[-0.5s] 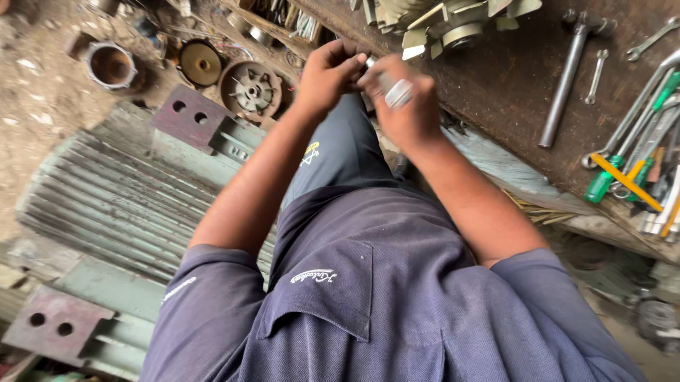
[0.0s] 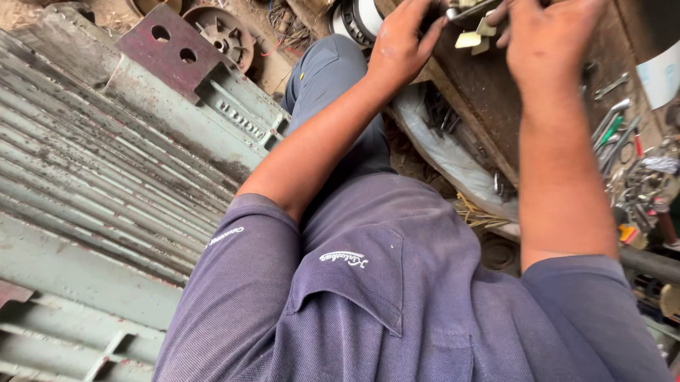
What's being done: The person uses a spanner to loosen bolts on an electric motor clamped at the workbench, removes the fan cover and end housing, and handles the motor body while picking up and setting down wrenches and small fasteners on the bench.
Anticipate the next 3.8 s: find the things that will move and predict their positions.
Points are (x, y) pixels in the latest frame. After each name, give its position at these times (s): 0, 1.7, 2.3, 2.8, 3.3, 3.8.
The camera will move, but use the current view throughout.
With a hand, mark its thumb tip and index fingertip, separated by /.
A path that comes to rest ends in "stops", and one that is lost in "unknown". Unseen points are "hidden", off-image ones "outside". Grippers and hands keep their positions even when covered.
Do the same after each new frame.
small steel spanner: (474, 8) (410, 44) (579, 51) (548, 32) (433, 97) (442, 113)
ribbed electric motor with fan: (480, 30) (480, 30) outside outside outside outside
left hand: (445, 21)/(437, 1) (418, 173)/(416, 161) outside outside unknown
right hand: outside (372, 73)/(372, 71) outside outside (500, 15)/(493, 30) (446, 98)/(437, 90)

